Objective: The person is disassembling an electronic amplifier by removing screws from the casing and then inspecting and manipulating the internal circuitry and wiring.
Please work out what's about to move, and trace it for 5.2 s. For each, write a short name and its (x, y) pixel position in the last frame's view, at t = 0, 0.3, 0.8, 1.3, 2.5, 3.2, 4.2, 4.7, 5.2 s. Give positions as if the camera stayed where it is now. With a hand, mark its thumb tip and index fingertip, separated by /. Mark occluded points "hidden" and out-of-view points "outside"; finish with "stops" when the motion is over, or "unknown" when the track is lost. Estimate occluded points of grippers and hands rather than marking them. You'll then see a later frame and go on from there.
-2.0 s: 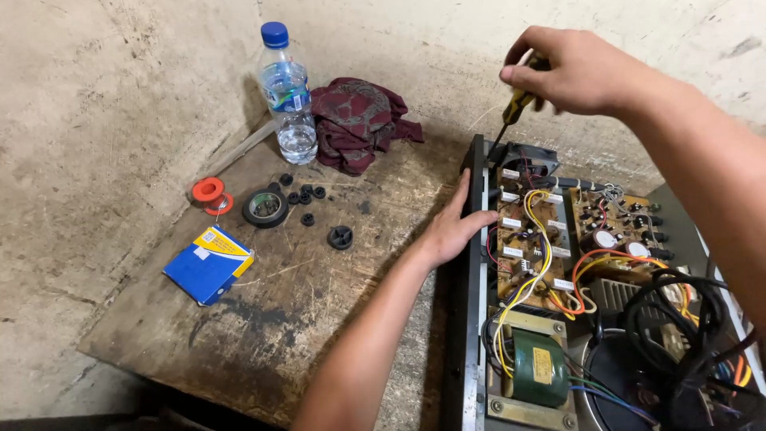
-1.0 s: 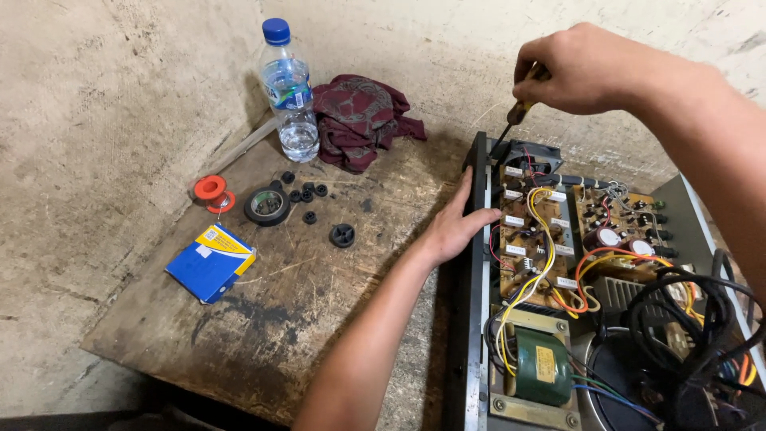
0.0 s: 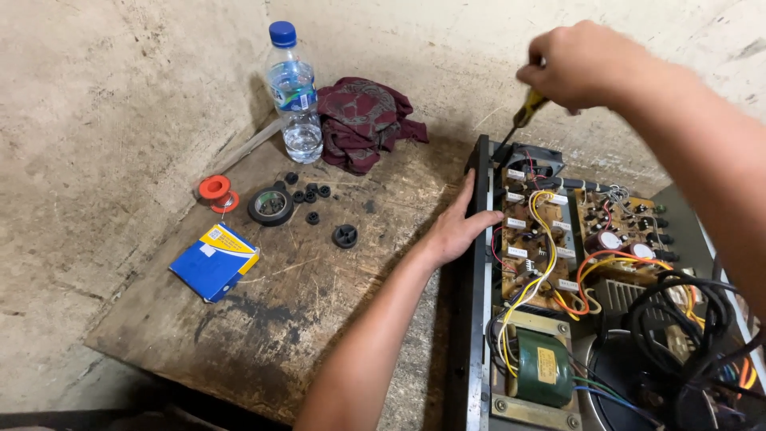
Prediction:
yellow and black screwdriver: (530, 107) (533, 105) (527, 105) (526, 106) (597, 152) (615, 179) (607, 204) (589, 199) (578, 196)
left hand: (502, 213)/(473, 169) (502, 212)/(471, 169) (502, 212)/(472, 167) (503, 212)/(471, 167) (357, 171)/(355, 157) (366, 171)/(357, 175) (476, 180)/(477, 176) (476, 187)/(482, 187) (474, 180)/(482, 182)
right hand: (515, 77)/(537, 88) (522, 68)/(554, 77) (526, 89)/(529, 82) (534, 91)/(527, 72) (586, 156)/(601, 137) (619, 188)/(639, 166) (599, 221)/(604, 194) unknown

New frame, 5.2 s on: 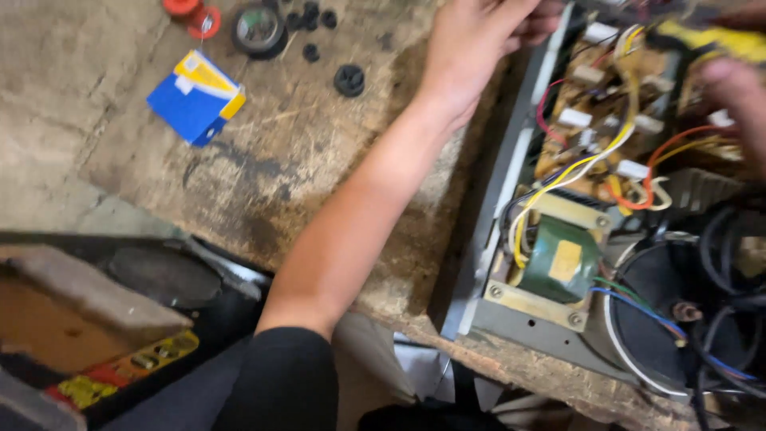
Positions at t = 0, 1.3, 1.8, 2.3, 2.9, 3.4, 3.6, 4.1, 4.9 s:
yellow and black screwdriver: (700, 40) (729, 8) hidden hidden outside outside outside outside hidden
open amplifier chassis: (628, 198) (628, 198) (628, 198) (628, 198) (642, 216) (609, 184) (664, 183) outside hidden
left hand: outside (570, 25)/(490, 20) (473, 180)/(459, 147) (412, 282)/(431, 236) (441, 230)/(456, 231) (414, 213)/(423, 224) (487, 208)/(500, 229) (519, 301)/(538, 346) unknown
right hand: (713, 69)/(689, 79) (738, 41)/outside unknown

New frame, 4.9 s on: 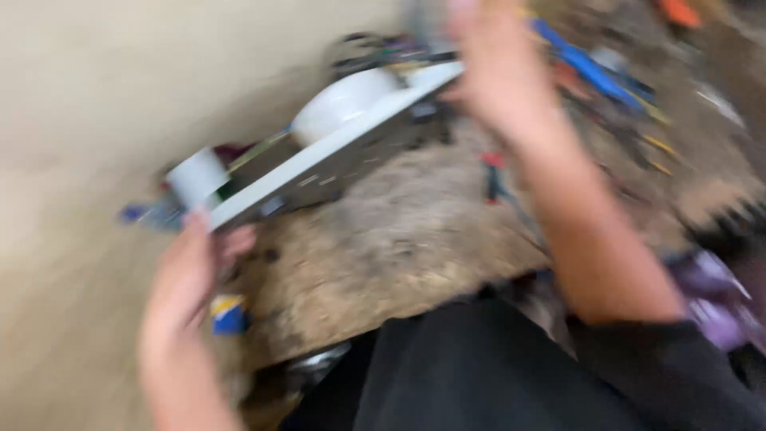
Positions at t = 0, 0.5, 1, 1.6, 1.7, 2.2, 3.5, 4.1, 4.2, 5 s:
open amplifier chassis: (335, 138) (314, 127) (319, 141) (314, 136) (312, 137) (308, 140) (291, 143) (292, 137) stops
left hand: (195, 207)/(232, 210) (138, 153)/(161, 199) (147, 157)/(137, 152) (154, 116)/(159, 99) (153, 117)/(157, 100) (152, 117)/(156, 99) (111, 139)/(142, 115) (221, 196)/(245, 201) (221, 194)/(243, 201) (219, 191)/(242, 193)

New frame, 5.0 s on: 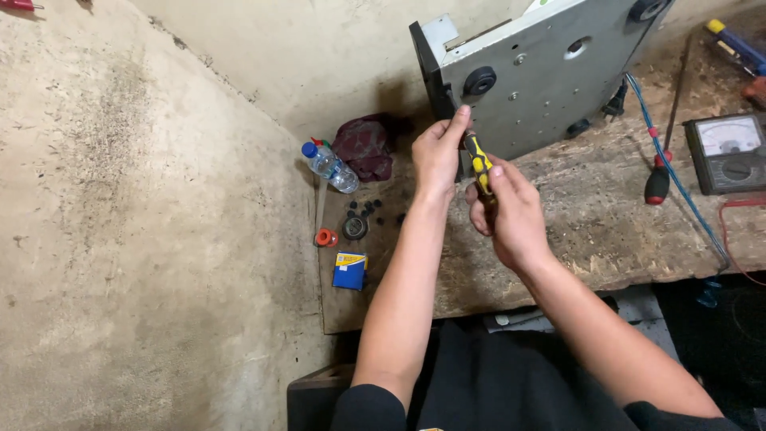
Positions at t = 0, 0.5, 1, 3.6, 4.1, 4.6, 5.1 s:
yellow and black screwdriver: (479, 162) (477, 158) (475, 169) hidden hidden hidden (727, 274)
left hand: (465, 109)/(470, 120) (464, 108)/(469, 122) (462, 106)/(465, 123) (338, 231)/(336, 230) (353, 227)/(357, 228) (345, 222)/(348, 223) (411, 224)/(412, 224)
right hand: (494, 171)/(481, 159) (489, 163)/(468, 165) (484, 159)/(456, 171) unknown

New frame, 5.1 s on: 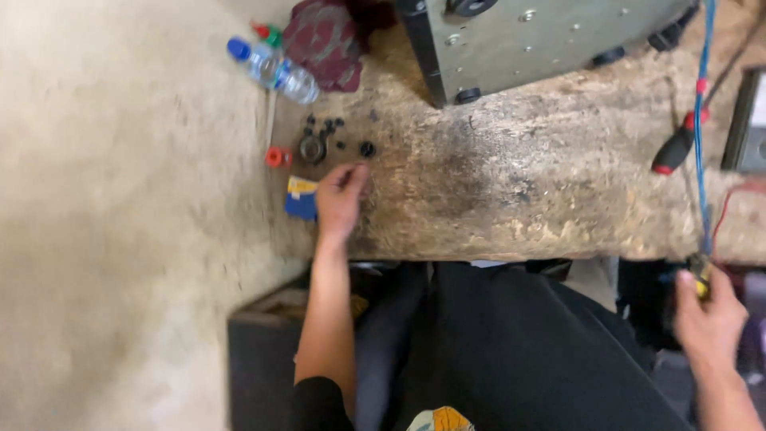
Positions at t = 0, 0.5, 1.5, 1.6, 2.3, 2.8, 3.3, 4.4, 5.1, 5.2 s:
yellow and black screwdriver: (700, 273) (600, 259) (454, 145) (451, 138) (449, 142) (446, 156) (452, 155) (452, 152) (445, 138) (452, 134)
open amplifier chassis: (539, 38) (539, 38) (539, 38) (539, 38) (539, 38) (539, 38) (539, 38) (539, 38) (539, 38) (555, 33)
left hand: (363, 171)/(365, 169) (492, 227)/(496, 221) (436, 78)/(448, 77) (432, 74)/(445, 73) (435, 75)/(444, 75) (440, 93)/(448, 98) (440, 90)/(450, 99) (454, 96)/(453, 107) unknown
right hand: (683, 279)/(693, 270) (609, 274)/(582, 239) (453, 155)/(452, 133) (446, 150)/(447, 128) (435, 152)/(450, 124) (461, 138)/(433, 142) (464, 152)/(447, 147) (467, 157)/(444, 162) (443, 149)/(454, 128) (452, 144)/(456, 125)

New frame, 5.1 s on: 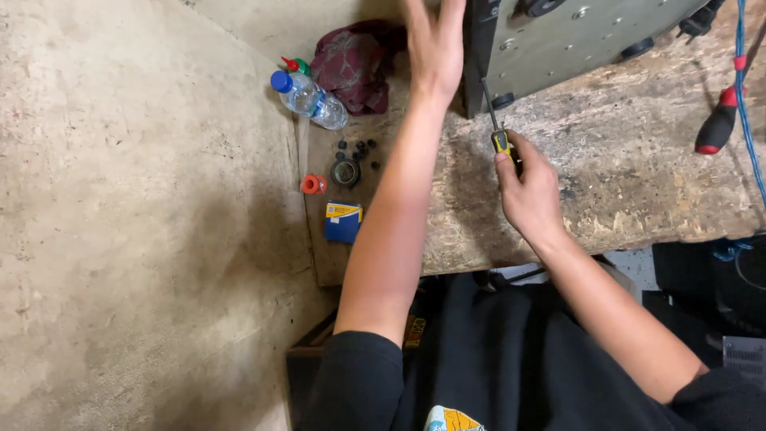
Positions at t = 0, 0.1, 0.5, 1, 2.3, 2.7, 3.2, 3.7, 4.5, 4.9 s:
yellow and black screwdriver: (502, 144) (506, 139) (516, 148) (495, 151) (485, 150) (492, 146) (497, 143) (515, 172) (505, 204) (520, 183)
open amplifier chassis: (574, 42) (580, 34) (535, 49) stops
right hand: (502, 155)/(508, 133) (509, 148)/(507, 131) (515, 140)/(516, 139) (496, 139)/(502, 139) (484, 140)/(490, 134) (485, 148)/(500, 127) (498, 142)/(501, 130) (515, 154)/(508, 163) (502, 209)/(501, 196) (513, 188)/(519, 180)

